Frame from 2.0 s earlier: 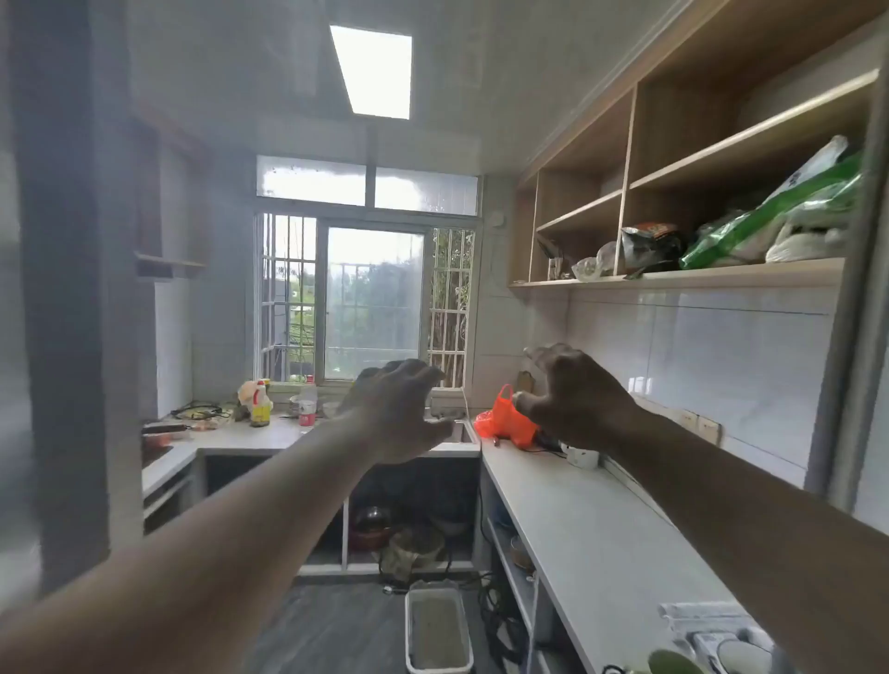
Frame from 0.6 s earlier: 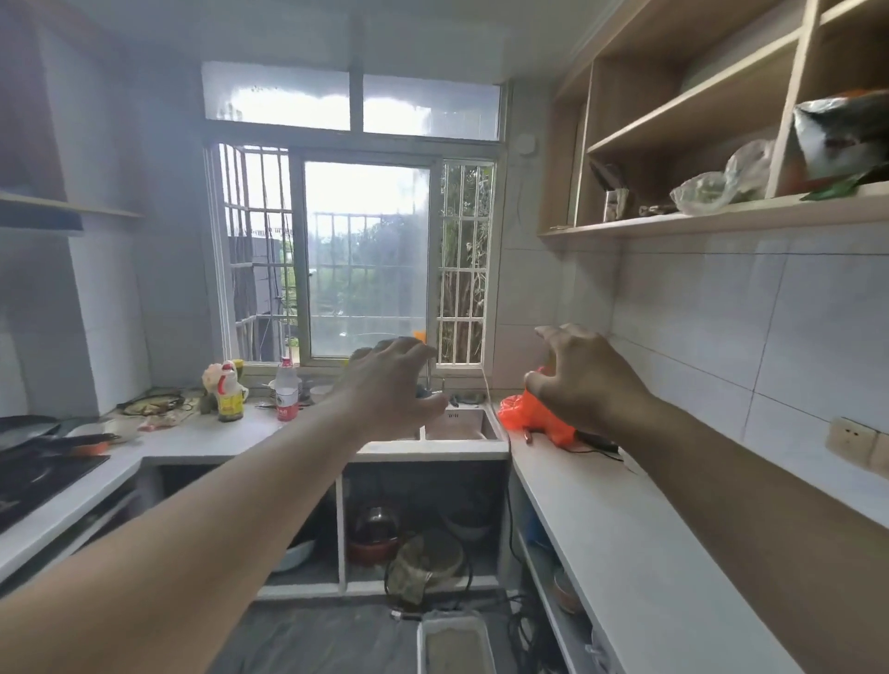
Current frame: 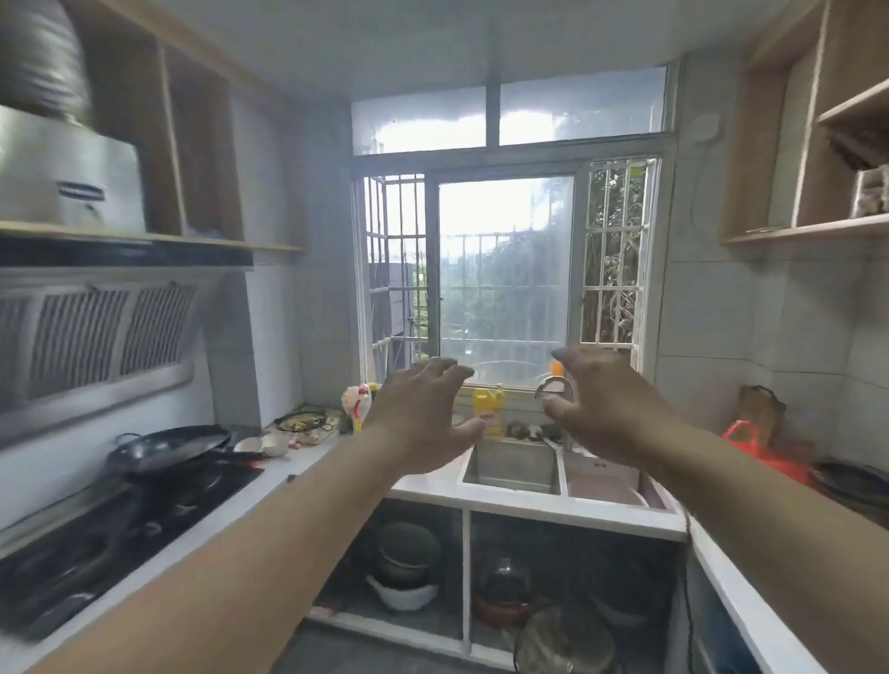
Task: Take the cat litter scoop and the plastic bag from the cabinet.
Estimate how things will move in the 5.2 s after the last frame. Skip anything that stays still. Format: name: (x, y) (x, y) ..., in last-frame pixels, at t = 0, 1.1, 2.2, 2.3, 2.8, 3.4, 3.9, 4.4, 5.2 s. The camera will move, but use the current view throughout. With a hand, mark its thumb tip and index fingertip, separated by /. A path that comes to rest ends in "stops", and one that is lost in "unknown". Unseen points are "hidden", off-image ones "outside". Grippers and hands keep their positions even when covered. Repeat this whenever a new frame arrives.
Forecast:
left hand: (488, 416)/(476, 364) (7, 451)/outside outside outside outside outside outside outside unknown
right hand: (543, 396)/(550, 344) (78, 410)/(78, 375) outside outside outside outside outside outside outside

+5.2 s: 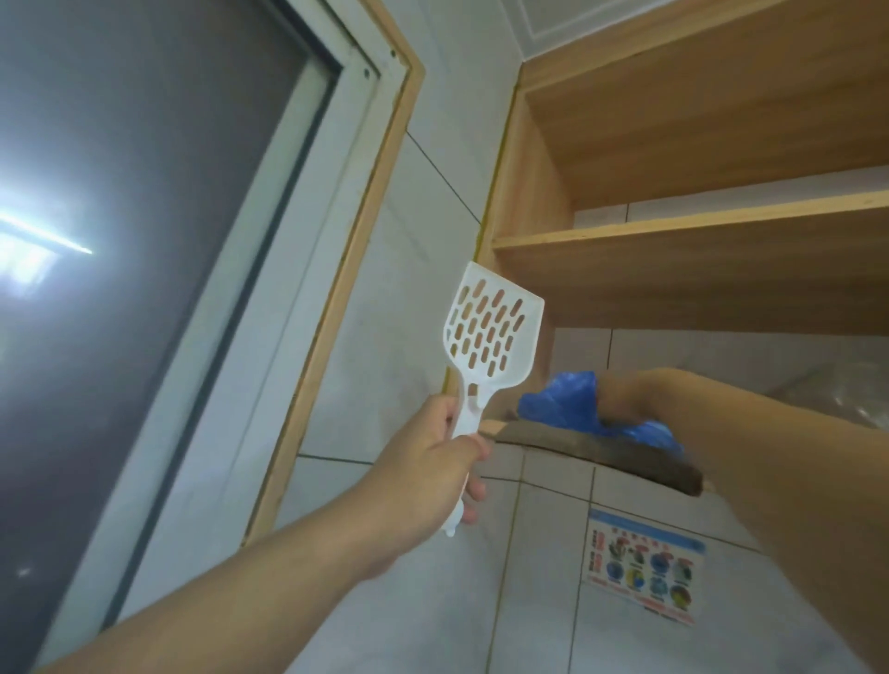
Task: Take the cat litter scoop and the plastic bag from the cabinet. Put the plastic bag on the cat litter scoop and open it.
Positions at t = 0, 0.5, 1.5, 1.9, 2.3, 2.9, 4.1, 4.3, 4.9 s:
white slotted litter scoop: (483, 364) (472, 361) outside hidden hidden hidden hidden hidden hidden
blue plastic bag: (583, 406) (594, 353) hidden hidden hidden hidden hidden hidden hidden
right hand: (572, 433)/(564, 422) (635, 331)/(628, 313) unknown

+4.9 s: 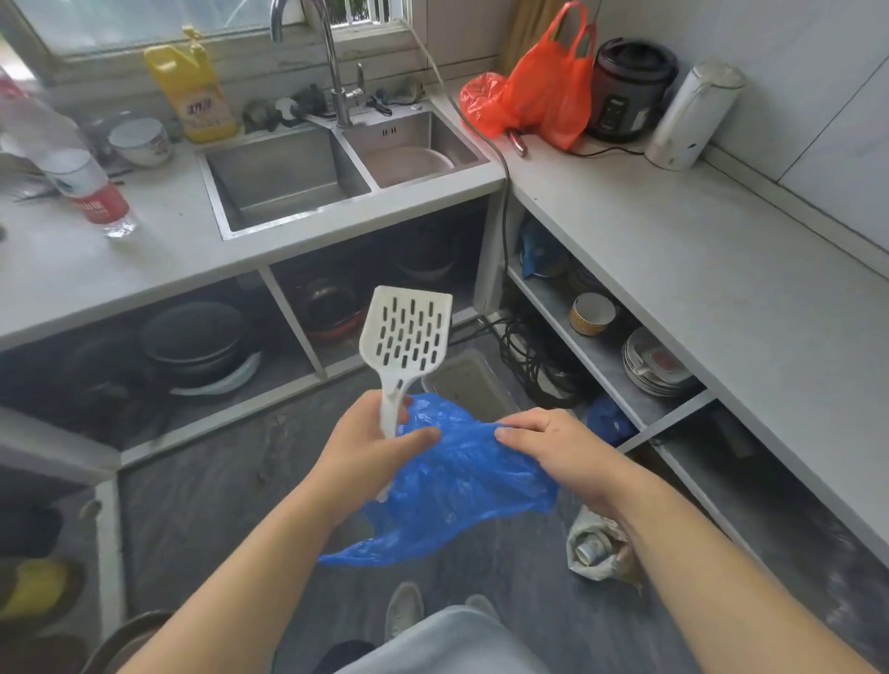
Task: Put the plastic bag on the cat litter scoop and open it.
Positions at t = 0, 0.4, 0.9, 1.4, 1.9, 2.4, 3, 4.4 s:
white slotted litter scoop: (400, 361) (461, 376) (368, 455) (328, 577) (367, 595) (457, 544) (355, 429) (366, 463)
blue plastic bag: (456, 479) (478, 534) (499, 518) (444, 620) (503, 614) (561, 592) (432, 463) (397, 489)
left hand: (436, 430)/(416, 404) (468, 460)/(466, 447) (418, 516)/(399, 529) (392, 648)/(360, 646) (424, 620)/(423, 598) (496, 608)/(500, 603) (371, 442)/(377, 457) (377, 471)/(377, 477)
right hand: (496, 434)/(481, 441) (509, 468)/(516, 446) (566, 483)/(554, 480) (507, 594)/(487, 589) (595, 595)/(596, 616) (619, 535)/(594, 541) (475, 427)/(475, 441) (400, 465)/(401, 460)

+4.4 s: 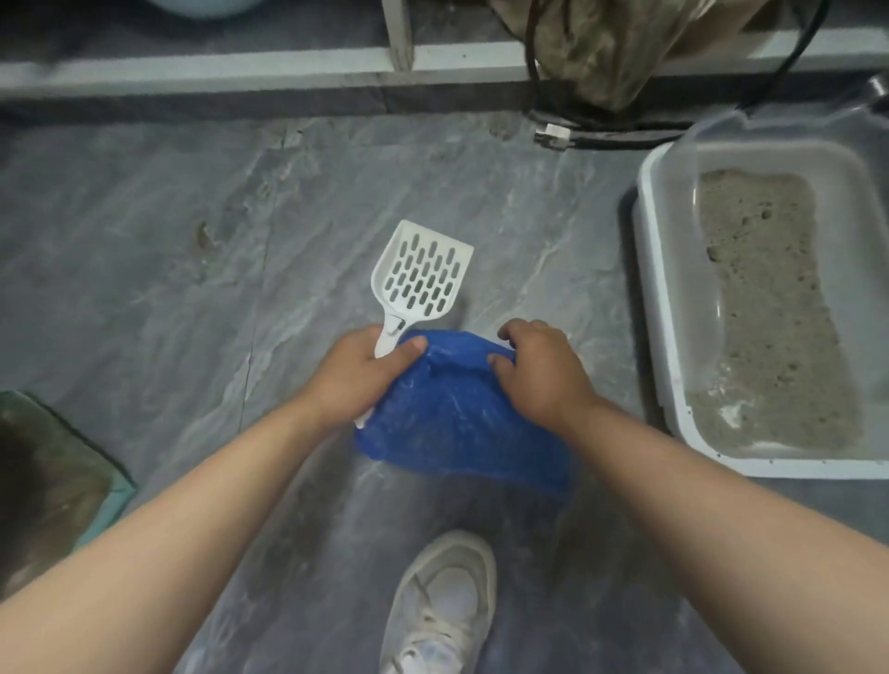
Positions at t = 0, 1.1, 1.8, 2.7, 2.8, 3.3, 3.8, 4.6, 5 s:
white slotted litter scoop: (406, 303) (485, 321) (502, 323) (527, 289) (532, 289) (553, 300) (531, 289) (533, 279) (571, 306)
blue plastic bag: (458, 414) (504, 489) (481, 477) (467, 423) (464, 423) (475, 443) (464, 417) (471, 422) (469, 403)
left hand: (425, 340)/(419, 354) (480, 425)/(464, 360) (417, 391)/(423, 367) (490, 435)/(483, 417) (510, 425)/(502, 409) (440, 333)/(436, 329) (388, 331)/(388, 341) (466, 347)/(472, 346) (459, 338)/(460, 325)
right hand: (495, 355)/(502, 344) (486, 404)/(481, 390) (522, 400)/(536, 394) (525, 366)/(554, 358) (524, 367)/(554, 361) (504, 365)/(563, 369) (527, 363)/(561, 361) (538, 345)/(564, 351) (577, 363)/(585, 361)

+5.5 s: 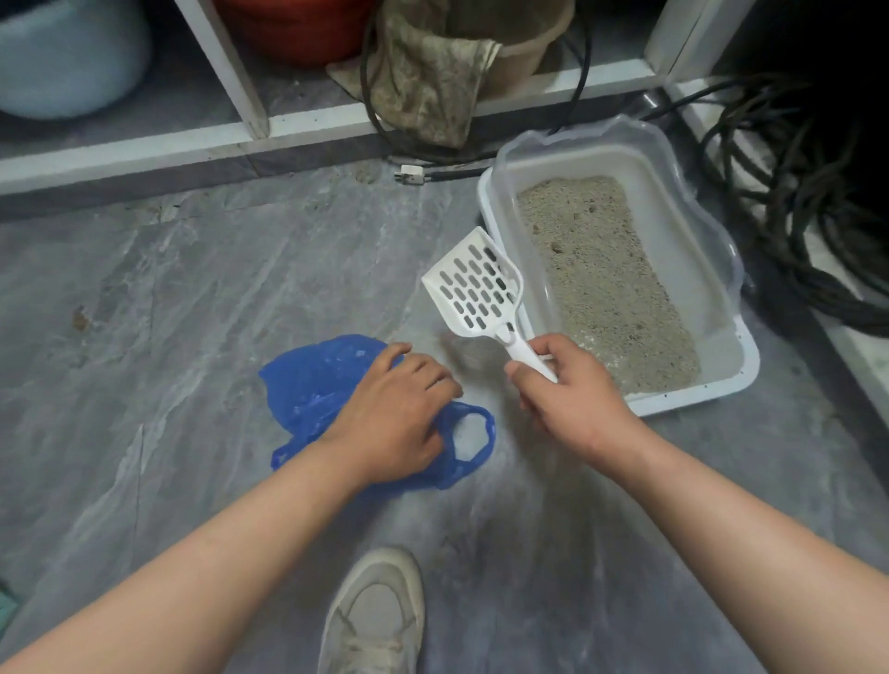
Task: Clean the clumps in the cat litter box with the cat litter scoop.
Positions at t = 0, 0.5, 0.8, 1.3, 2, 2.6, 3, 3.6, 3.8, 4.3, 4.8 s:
white slotted litter scoop: (488, 308) (555, 334) (610, 315) (634, 334) (652, 369) (715, 375) (695, 389) (658, 381) (663, 414) (629, 404) (603, 375)
blue plastic bag: (347, 410) (353, 425) (325, 407) stops
white litter box with clear rim: (617, 270) (617, 270) (617, 270) (611, 275) (619, 328) (612, 321) (620, 311) stops
left hand: (427, 431)/(446, 399) (387, 354)/(391, 348) (472, 351)/(474, 303) (563, 354)/(564, 309) (586, 396)/(579, 319) (558, 389)/(549, 324) (590, 357)/(561, 321) (570, 341)/(549, 322) (570, 342)/(552, 320) (562, 345)/(550, 321) (563, 344)/(564, 303)
right hand: (510, 361)/(517, 361) (577, 391)/(586, 399) (622, 377)/(628, 380) (643, 371)/(654, 375) (668, 412)/(670, 426) (777, 399)/(762, 415) (742, 398)/(727, 406) (702, 394)/(692, 409) (712, 412)/(718, 431) (674, 412)/(665, 424) (636, 394)/(622, 406)

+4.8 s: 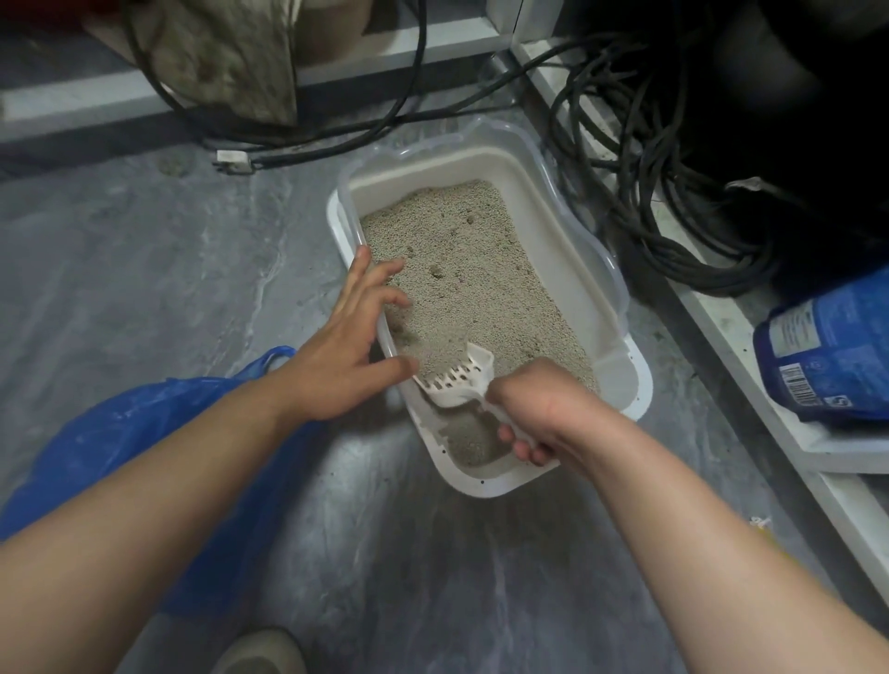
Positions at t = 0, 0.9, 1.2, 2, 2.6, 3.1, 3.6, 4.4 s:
white slotted litter scoop: (469, 385) (414, 286) (407, 270) (453, 292) (462, 303) (468, 313) (467, 330) (485, 300)
left hand: (417, 361)/(415, 310) (436, 355)/(396, 255) (431, 357)/(395, 256) (430, 355)/(392, 254) (431, 354)/(395, 254) (431, 356)/(395, 256) (432, 355)/(396, 257) (420, 353)/(380, 241)
right hand: (504, 402)/(494, 416) (424, 304)/(415, 314) (412, 278)/(402, 292) (470, 332)/(462, 356) (482, 342)/(472, 364) (487, 351)/(477, 372) (489, 368)/(480, 388) (505, 347)/(495, 366)

